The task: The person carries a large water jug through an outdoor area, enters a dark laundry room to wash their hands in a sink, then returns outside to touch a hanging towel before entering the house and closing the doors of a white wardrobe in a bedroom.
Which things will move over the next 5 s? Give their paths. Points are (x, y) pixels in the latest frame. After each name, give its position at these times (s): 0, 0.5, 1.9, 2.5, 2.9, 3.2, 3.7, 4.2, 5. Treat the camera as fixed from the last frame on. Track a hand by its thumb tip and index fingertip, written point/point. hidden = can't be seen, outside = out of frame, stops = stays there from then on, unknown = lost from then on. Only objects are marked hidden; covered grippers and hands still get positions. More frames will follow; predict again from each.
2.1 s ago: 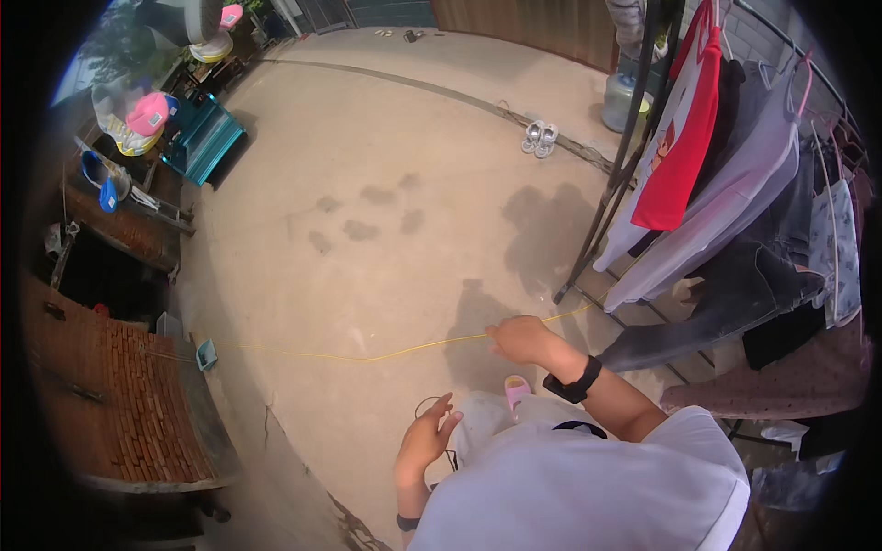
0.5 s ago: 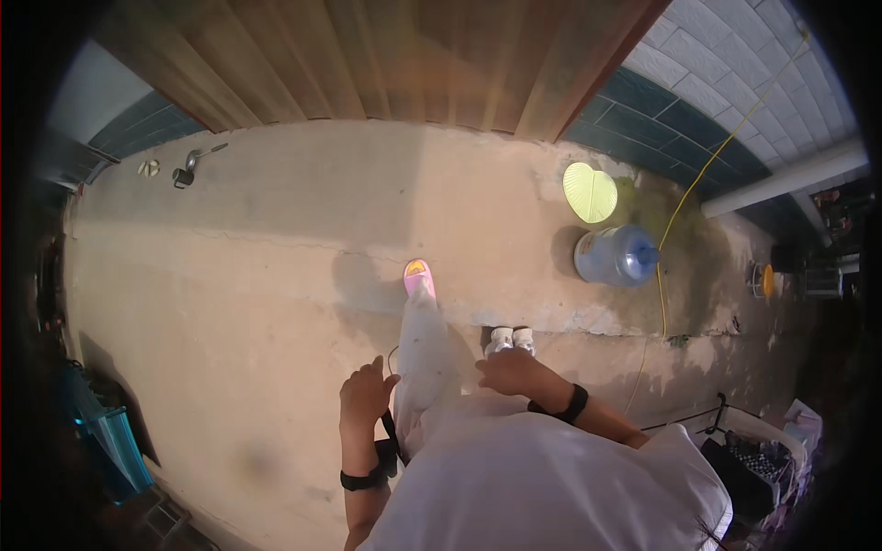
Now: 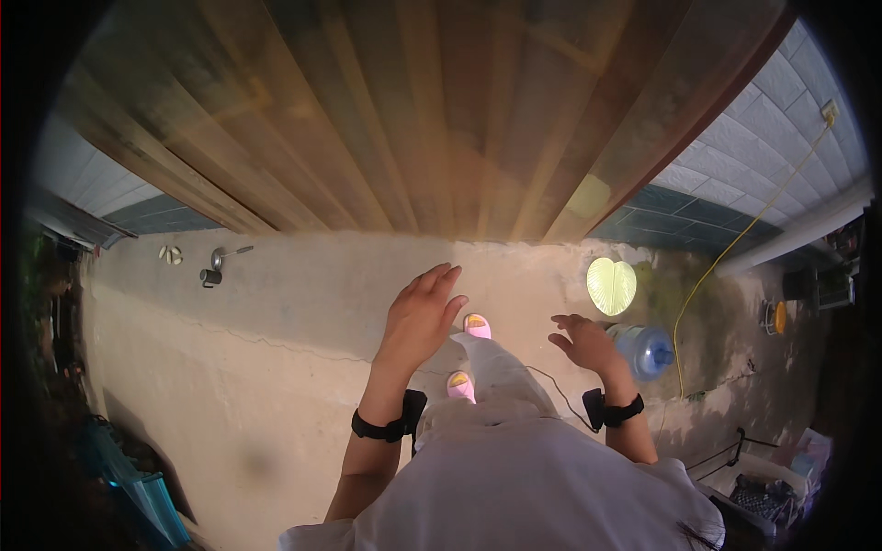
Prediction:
translucent brown strip curtain: (420, 121) (367, 26) outside hidden hidden hidden hidden hidden hidden
dark red wooden door with barred window: hidden (454, 39) (454, 39) (496, 10) (512, 36) (504, 42) (459, 18) (454, 29) (469, 70)
left hand: (457, 302)/(452, 273) (426, 115)/(414, 83) (302, 16)/(297, 10) (294, 7)/(294, 1) (302, 2)/outside outside outside outside outside
right hand: (552, 339)/(554, 322) (394, 162)/(389, 142) (376, 50)/(376, 51) (436, 35)/(449, 37) (437, 52)/(446, 55) (423, 61)/(435, 65) (413, 29)/(419, 35) (396, 29)/(407, 14) (383, 117)/(382, 125)

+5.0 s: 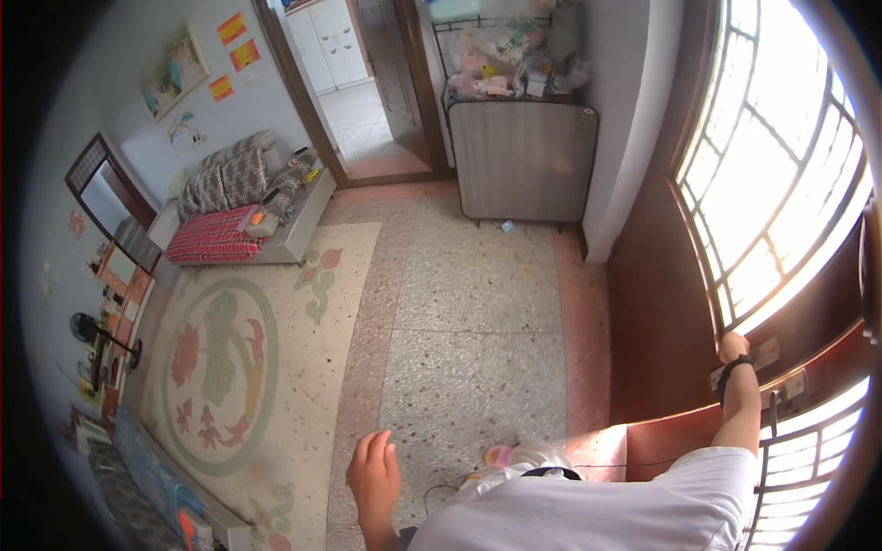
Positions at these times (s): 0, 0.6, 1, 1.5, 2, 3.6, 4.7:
dark red wooden door with barred window: (724, 262) (724, 269) (721, 266) (717, 266) (630, 212) hidden hidden
left hand: (390, 448)/(387, 434) (430, 422)/(428, 410) (447, 421)/(445, 408) (467, 397)/(463, 384) (395, 362)/(390, 353) (286, 206)/(285, 210) (275, 211)/(267, 222)
right hand: (721, 346)/(726, 345) (737, 356)/(739, 352) (741, 354)/(742, 351) (755, 341)/(757, 339) (509, 366)/(501, 363) (417, 172)/(422, 176) (367, 143)/(372, 146)

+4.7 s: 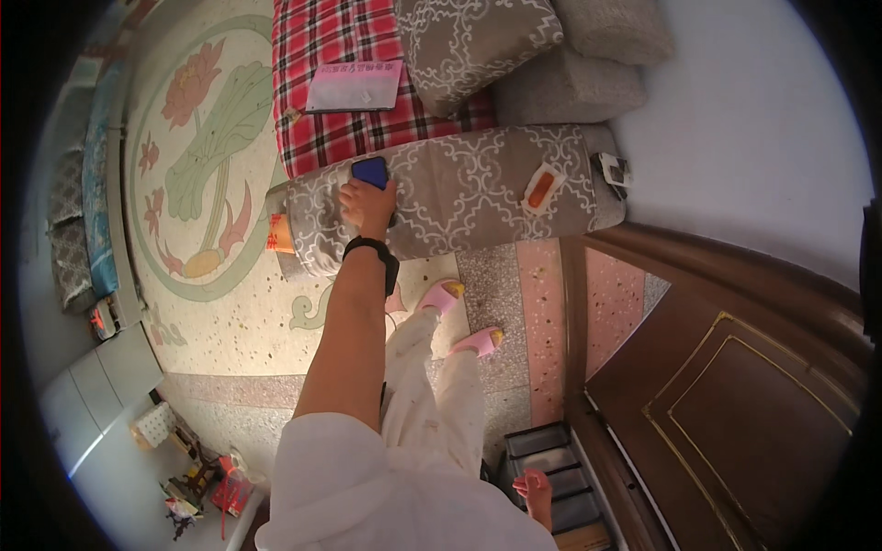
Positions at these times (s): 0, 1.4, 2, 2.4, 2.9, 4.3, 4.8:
blue smartphone: (371, 179) (357, 196) (357, 196) (357, 196) hidden hidden hidden
left hand: (390, 186)/(352, 184) (458, 317)/(446, 313) (644, 344)/(635, 332) (689, 321)/(683, 309) (741, 247)/(731, 239) unknown
right hand: (529, 473)/(524, 472) (564, 440)/(559, 436) (622, 432)/(618, 430) (714, 421)/(716, 422) (672, 420)/(668, 427) unknown

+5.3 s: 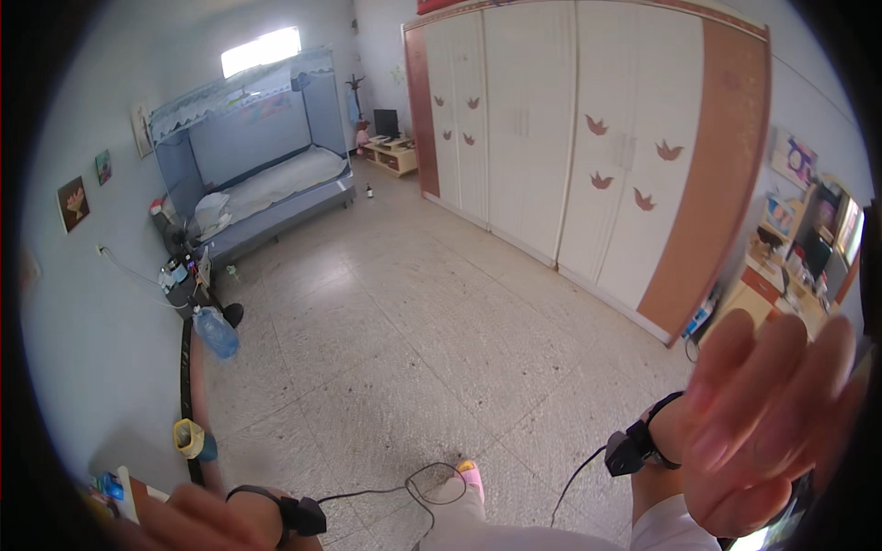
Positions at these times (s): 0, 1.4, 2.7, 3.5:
white wardrobe door with leaf decals: (471, 121) (471, 121) (471, 121) (478, 99)
left hand: outside (398, 215)/(392, 216) (381, 157)/(379, 158) (451, 121)/(451, 117)
right hand: (763, 498)/(755, 479) (470, 191)/(471, 189) (463, 124)/(468, 124) (452, 134)/(455, 129)

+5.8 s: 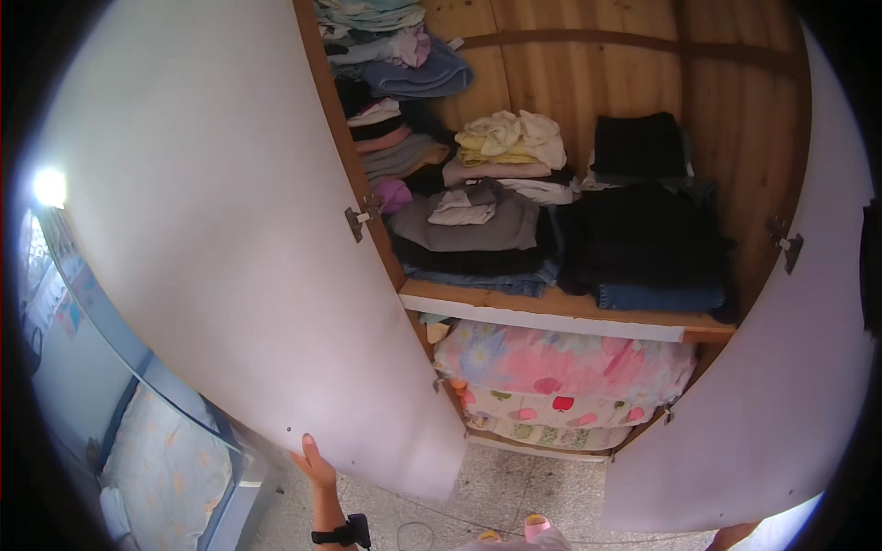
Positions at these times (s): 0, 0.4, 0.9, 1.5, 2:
white wardrobe door with leaf decals: (241, 255) (245, 263) (251, 263) (367, 288) (456, 267)
white wardrobe door with leaf decals: hidden hidden hidden (698, 325) (646, 282)
left hand: (306, 437)/(301, 419) (310, 440)/(300, 422) (328, 446)/(318, 429) (463, 467)/(433, 428) (493, 529)/(500, 503)

